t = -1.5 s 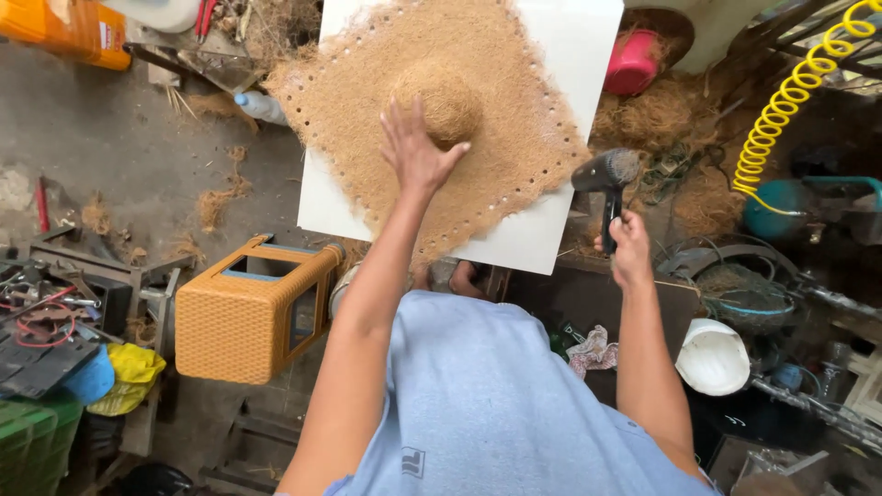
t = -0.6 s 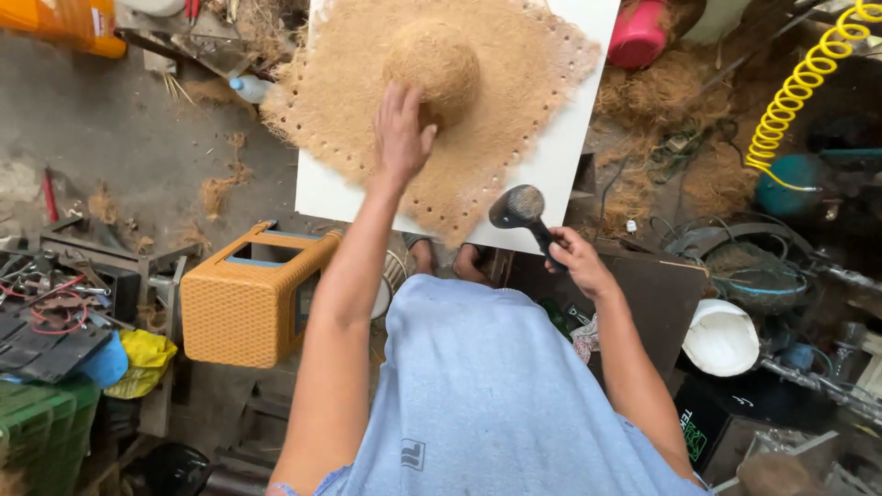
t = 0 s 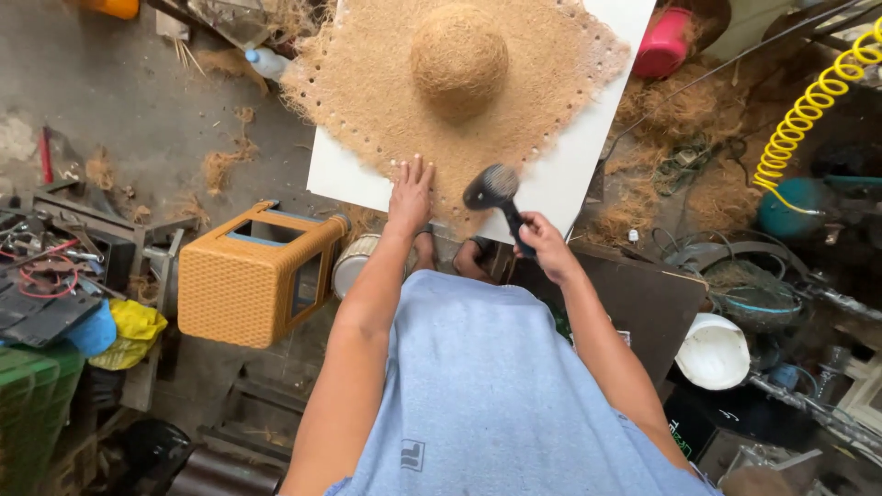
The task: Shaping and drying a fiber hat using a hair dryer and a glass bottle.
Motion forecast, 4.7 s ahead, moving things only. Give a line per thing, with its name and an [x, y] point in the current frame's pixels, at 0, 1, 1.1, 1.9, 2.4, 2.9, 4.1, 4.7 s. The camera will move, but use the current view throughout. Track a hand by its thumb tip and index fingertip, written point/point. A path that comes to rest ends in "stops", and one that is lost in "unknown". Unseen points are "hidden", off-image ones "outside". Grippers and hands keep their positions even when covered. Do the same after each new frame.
black hair dryer: [496, 196] [505, 201] [533, 169] [534, 171] [643, 58] [650, 37] [603, 32] [625, 62]
left hand: [429, 198]/[431, 165] [434, 199]/[431, 164] [435, 199]/[431, 163] [452, 199]/[444, 155] stops
right hand: [522, 223]/[520, 212] [531, 228]/[529, 213] [551, 205]/[552, 190] [558, 203]/[558, 187] [647, 99]/[646, 96] [639, 81]/[636, 81] [601, 76]/[603, 74] [623, 102]/[622, 100]

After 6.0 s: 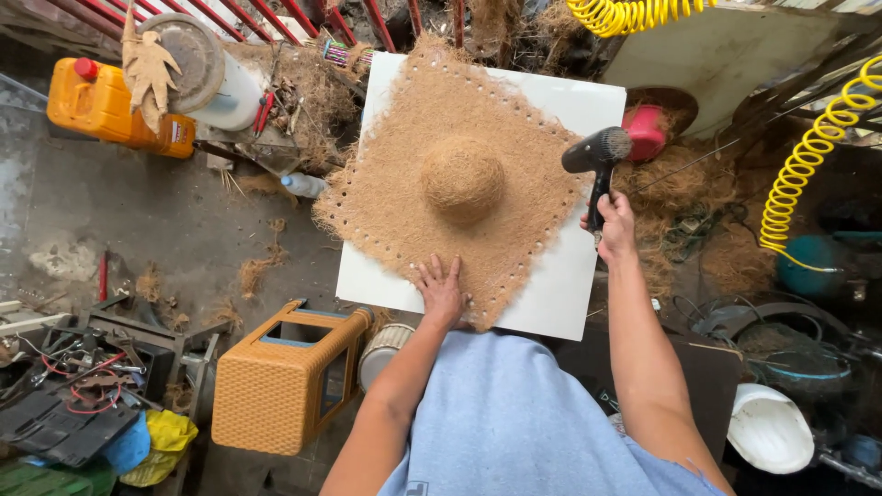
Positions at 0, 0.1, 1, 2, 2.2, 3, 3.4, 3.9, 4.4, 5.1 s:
black hair dryer: [599, 158] [596, 154] [628, 165] [601, 206] [614, 193] [632, 215] [630, 249] [563, 285] [551, 287] [581, 186]
left hand: [470, 298]/[457, 257] [470, 297]/[457, 257] [471, 299]/[457, 259] [471, 297]/[457, 257] [470, 294]/[456, 257] [492, 196]/[458, 144] [461, 214]/[471, 148] [483, 228]/[479, 171] [492, 215]/[466, 161] [483, 216]/[462, 162]
right hand: [605, 191]/[604, 190] [602, 187]/[601, 186] [624, 198]/[623, 197] [611, 242]/[612, 232] [617, 231]/[618, 227] [635, 255]/[632, 251] [636, 291]/[636, 283] [581, 321]/[577, 311] [574, 318]/[569, 310] [593, 221]/[594, 214]

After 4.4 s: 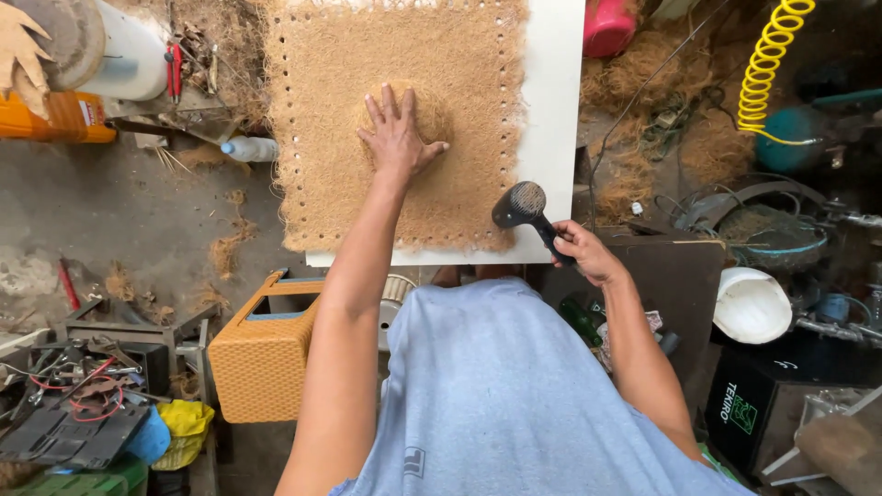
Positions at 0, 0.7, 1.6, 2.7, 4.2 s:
black hair dryer: [524, 212] [541, 93] [549, 78] [539, 64] [583, 12]
left hand: [448, 145]/[407, 86] [439, 147]/[403, 88] [440, 147]/[405, 91] [440, 136]/[403, 90] [428, 142]/[403, 83]
right hand: [551, 241]/[545, 233] [560, 131]/[559, 123] [569, 116]/[567, 108] [562, 103]/[561, 94] [595, 57]/[593, 53]

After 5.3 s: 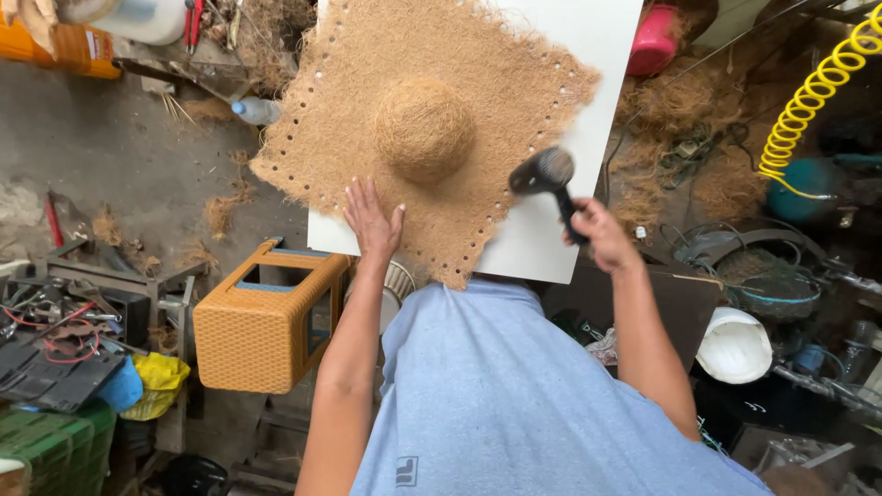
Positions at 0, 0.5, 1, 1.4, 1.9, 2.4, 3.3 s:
black hair dryer: [546, 179] [530, 199] [597, 44] [547, 20] [647, 90] [505, 219] [668, 96]
left hand: [404, 207]/[370, 175] [424, 231]/[394, 200] stops
right hand: [572, 213]/[570, 200] [563, 230]/[559, 213] [607, 87]/[609, 81] [567, 64]/[568, 58] [652, 133]/[654, 128] [539, 245]/[535, 228] [659, 163]/[670, 140]

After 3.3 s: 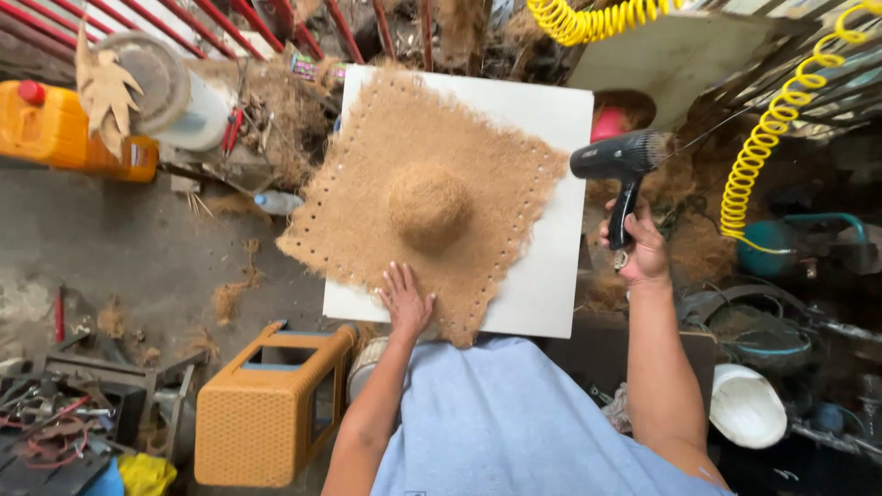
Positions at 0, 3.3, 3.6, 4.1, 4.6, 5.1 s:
coconut fiber hat with square brim: [429, 207] [445, 188] [438, 208] stops
green glass bottle: hidden hidden hidden hidden [605, 411] [579, 399]
left hand: [435, 298]/[405, 266] [587, 242]/[571, 199] [585, 249]/[569, 206] [549, 265]/[552, 229] [517, 389]/[538, 363] [451, 294]/[420, 264]
right hand: [626, 216]/[631, 199] outside [777, 102]/[772, 94] [592, 374]/[595, 369] [592, 447]/[594, 449] [581, 406]/[585, 412]

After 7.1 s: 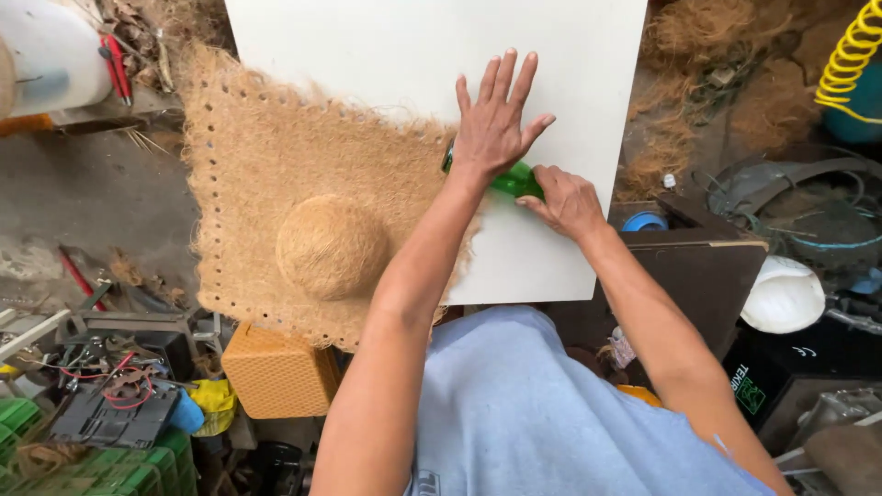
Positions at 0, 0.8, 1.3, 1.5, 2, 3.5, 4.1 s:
green glass bottle: [507, 178] [509, 172] [507, 170] [517, 158] [515, 167] [474, 251] [485, 227]
left hand: [553, 117]/[533, 59] [521, 168]/[510, 116] [522, 175]/[511, 121] [530, 144]/[516, 87] [525, 164]/[514, 110] [478, 261]/[464, 219] [502, 229]/[487, 179]
right hand: [518, 201]/[541, 179] [515, 202]/[543, 179] [512, 200]/[543, 178] [518, 186]/[549, 159] [517, 198]/[547, 169] [485, 271]/[493, 242] [499, 248]/[516, 228]

